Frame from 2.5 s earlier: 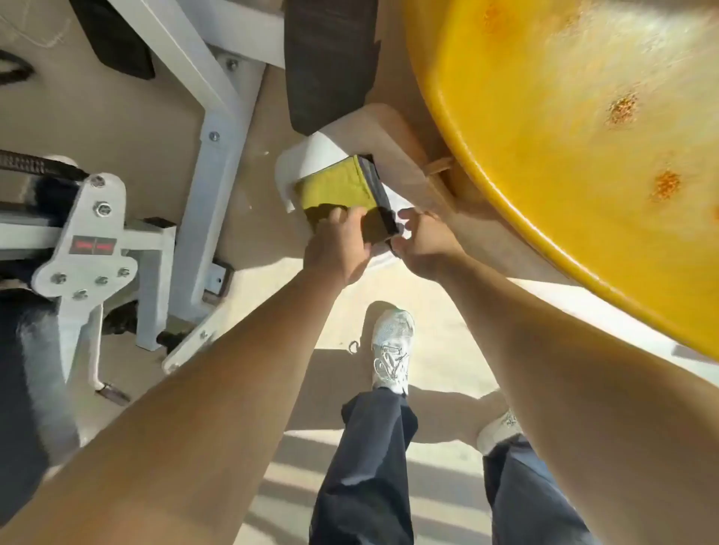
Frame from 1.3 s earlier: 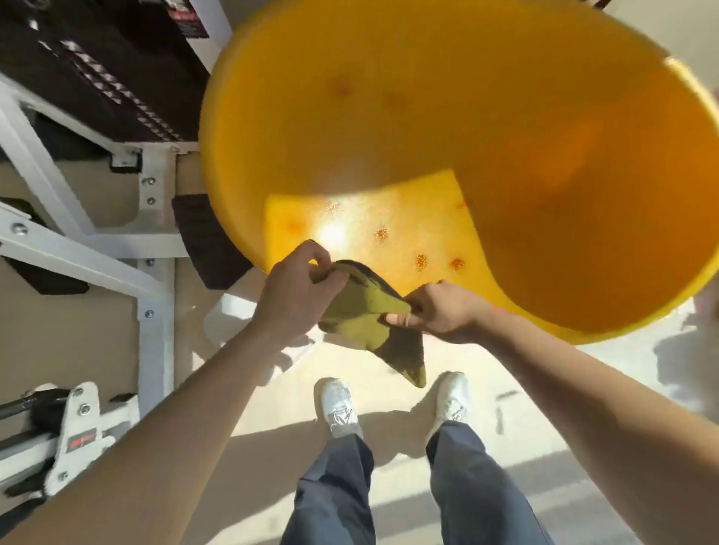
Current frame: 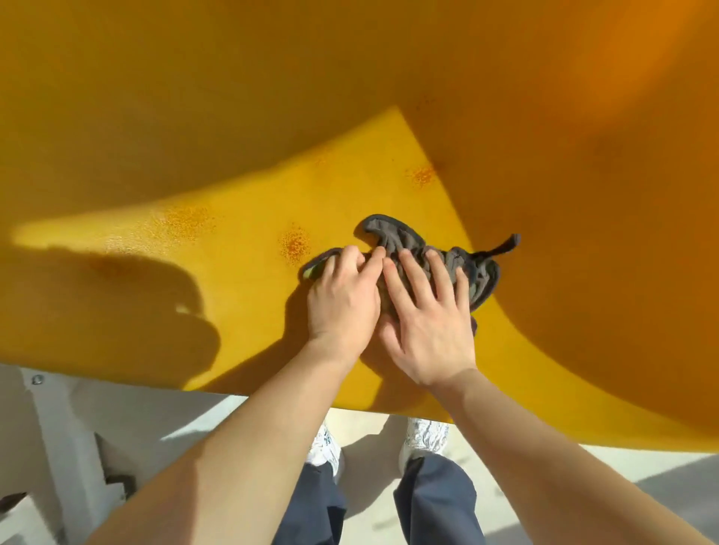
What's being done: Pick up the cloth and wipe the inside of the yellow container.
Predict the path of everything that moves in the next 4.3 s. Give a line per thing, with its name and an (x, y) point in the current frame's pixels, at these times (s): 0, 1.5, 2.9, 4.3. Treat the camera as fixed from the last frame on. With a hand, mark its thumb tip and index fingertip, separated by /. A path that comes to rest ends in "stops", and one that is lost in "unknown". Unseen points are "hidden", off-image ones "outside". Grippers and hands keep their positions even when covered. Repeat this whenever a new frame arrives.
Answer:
olive-green and gray cloth: (410, 264) (249, 182) outside (208, 133)
left hand: (368, 286)/(376, 262) outside outside (64, 179)/outside
right hand: (383, 310)/(389, 263) (248, 198)/(246, 146) outside (211, 156)/(186, 144)

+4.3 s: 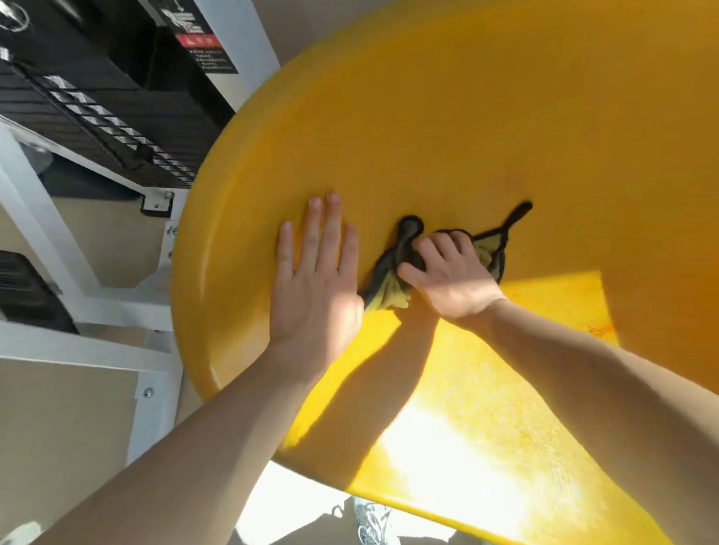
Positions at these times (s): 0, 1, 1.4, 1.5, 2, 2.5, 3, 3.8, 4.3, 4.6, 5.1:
olive-green and gray cloth: (433, 258) (387, 368) (374, 172) (411, 161) (394, 131) (408, 264) (492, 286) (518, 295) (616, 305) (639, 295) (558, 325)
left hand: (349, 283)/(345, 218) (325, 317)/(321, 269) (218, 287)/(178, 209) (219, 282)/(179, 211) (240, 288)/(173, 215) (370, 274)/(348, 209) (420, 291)/(407, 236) (430, 334)/(423, 292) (511, 367)/(502, 324) (522, 374)/(515, 333) (438, 345)/(434, 311)
right hand: (427, 274)/(412, 262) (365, 385)/(374, 359) (405, 161)/(435, 153) (432, 154)/(459, 152) (381, 137)/(404, 137) (403, 259)/(393, 236) (510, 270)/(487, 262) (496, 327)/(502, 297) (598, 326)/(607, 302) (641, 291)/(647, 266) (561, 322)/(540, 302)

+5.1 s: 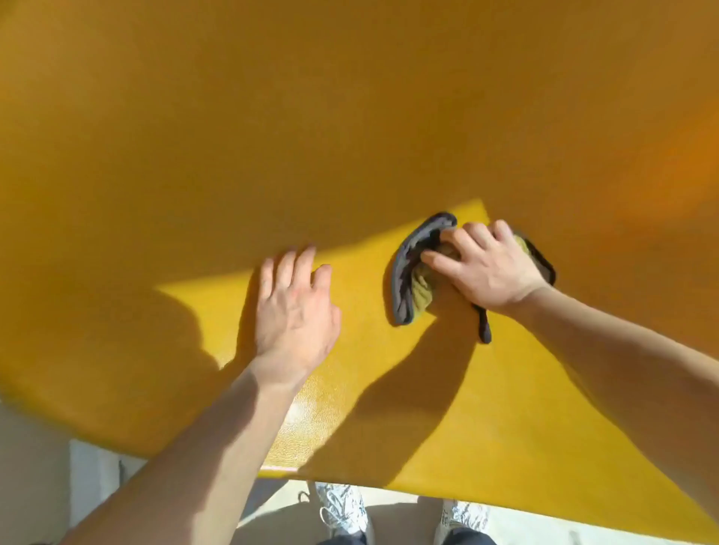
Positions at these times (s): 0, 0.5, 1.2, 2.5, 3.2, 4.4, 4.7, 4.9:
olive-green and gray cloth: (449, 264) (338, 379) (346, 344) (294, 20) (535, 160) (556, 393) outside outside
left hand: (325, 307)/(320, 274) (262, 351)/(274, 320) (267, 310)/(277, 284) (210, 168)/(195, 128) (442, 171)/(434, 116) (515, 318)/(508, 282) (558, 327)/(541, 277) (608, 321)/(589, 268)
right hand: (452, 261)/(428, 245) (319, 394)/(306, 373) (306, 363)/(290, 359) outside (526, 136)/(509, 144) (553, 442)/(538, 410) outside outside

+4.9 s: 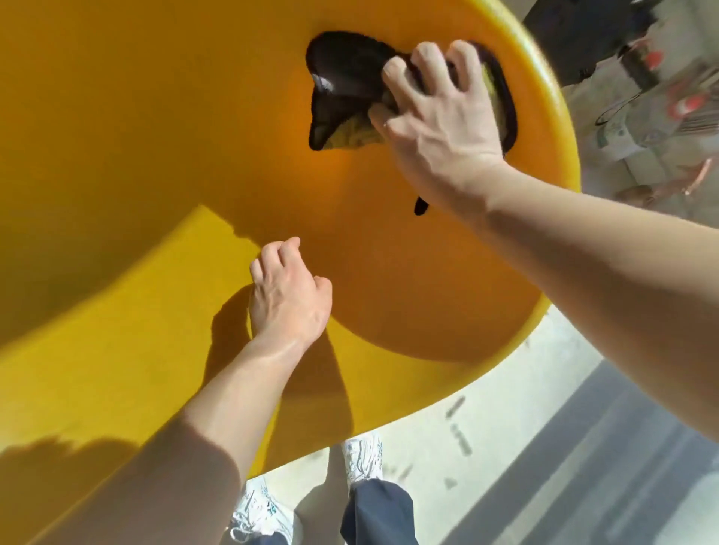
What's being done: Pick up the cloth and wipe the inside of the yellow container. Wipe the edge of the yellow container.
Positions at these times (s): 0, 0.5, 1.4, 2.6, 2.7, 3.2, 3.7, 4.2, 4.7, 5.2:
olive-green and gray cloth: (399, 96) (460, 235) (332, 105) (37, 478) outside outside outside outside outside outside
left hand: (314, 274)/(289, 236) (340, 305)/(315, 266) (246, 313)/(226, 281) outside outside outside outside outside outside outside
right hand: (407, 125)/(396, 107) (433, 230)/(434, 218) (363, 123)/(332, 73) outside/(31, 447) outside outside outside outside outside outside

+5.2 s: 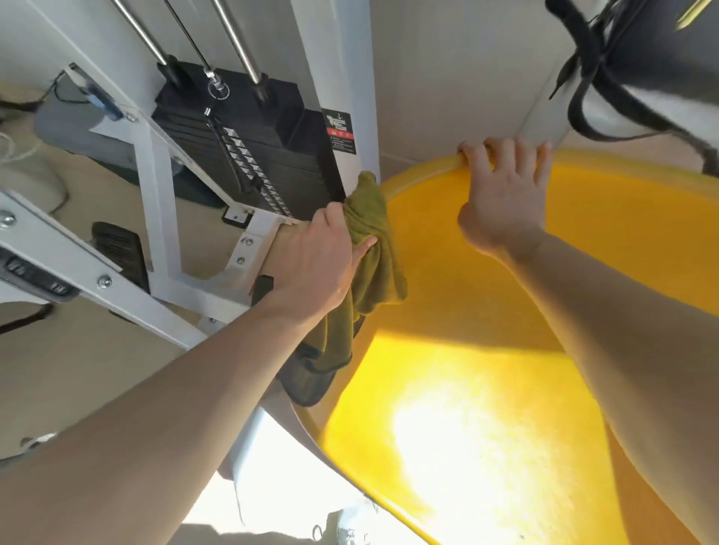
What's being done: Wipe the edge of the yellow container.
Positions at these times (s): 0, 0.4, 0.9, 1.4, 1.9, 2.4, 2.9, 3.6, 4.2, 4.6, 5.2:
olive-green and gray cloth: (351, 287) (381, 262) (419, 270) (473, 227) (542, 217) (653, 235) outside outside outside outside outside
left hand: (376, 238)/(338, 219) (429, 212)/(385, 186) (474, 226)/(429, 195) (495, 206)/(457, 176) (570, 205)/(548, 166) outside outside outside outside outside outside
right hand: (487, 202)/(470, 149) (482, 186)/(483, 157) (619, 194)/(650, 195) (624, 195)/(654, 196) (716, 228)/outside outside outside outside outside outside outside

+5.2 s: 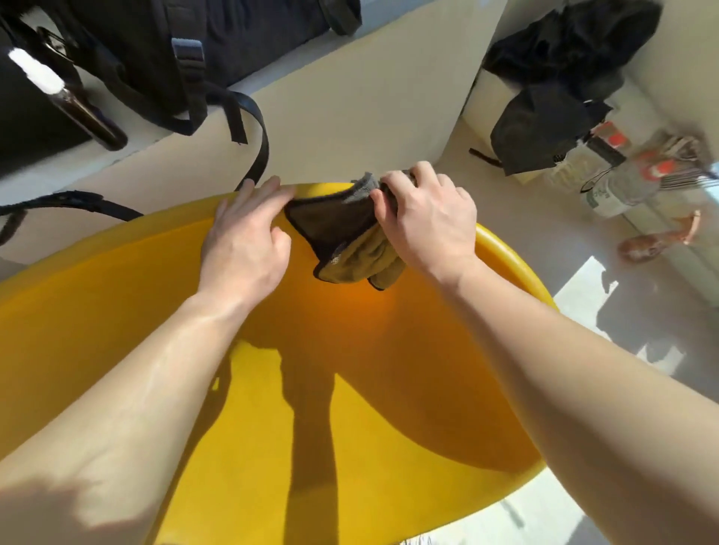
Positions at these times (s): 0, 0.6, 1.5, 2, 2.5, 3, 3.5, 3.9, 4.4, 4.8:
olive-green and gray cloth: (359, 234) (454, 274) (518, 371) (535, 412) (457, 423) (453, 440) (401, 462) (315, 522) (327, 516) outside
left hand: (274, 224)/(289, 184) (364, 220)/(377, 178) (501, 297)/(534, 248) (523, 392)/(559, 343) (435, 486)/(450, 451) (423, 513)/(429, 473) outside outside outside outside
right hand: (381, 187)/(395, 187) (481, 245)/(497, 224) (556, 353)/(579, 331) (558, 400)/(576, 384) (489, 467)/(514, 460) (515, 461)/(535, 457) (403, 515)/(414, 524) outside (348, 533)/(334, 488) outside

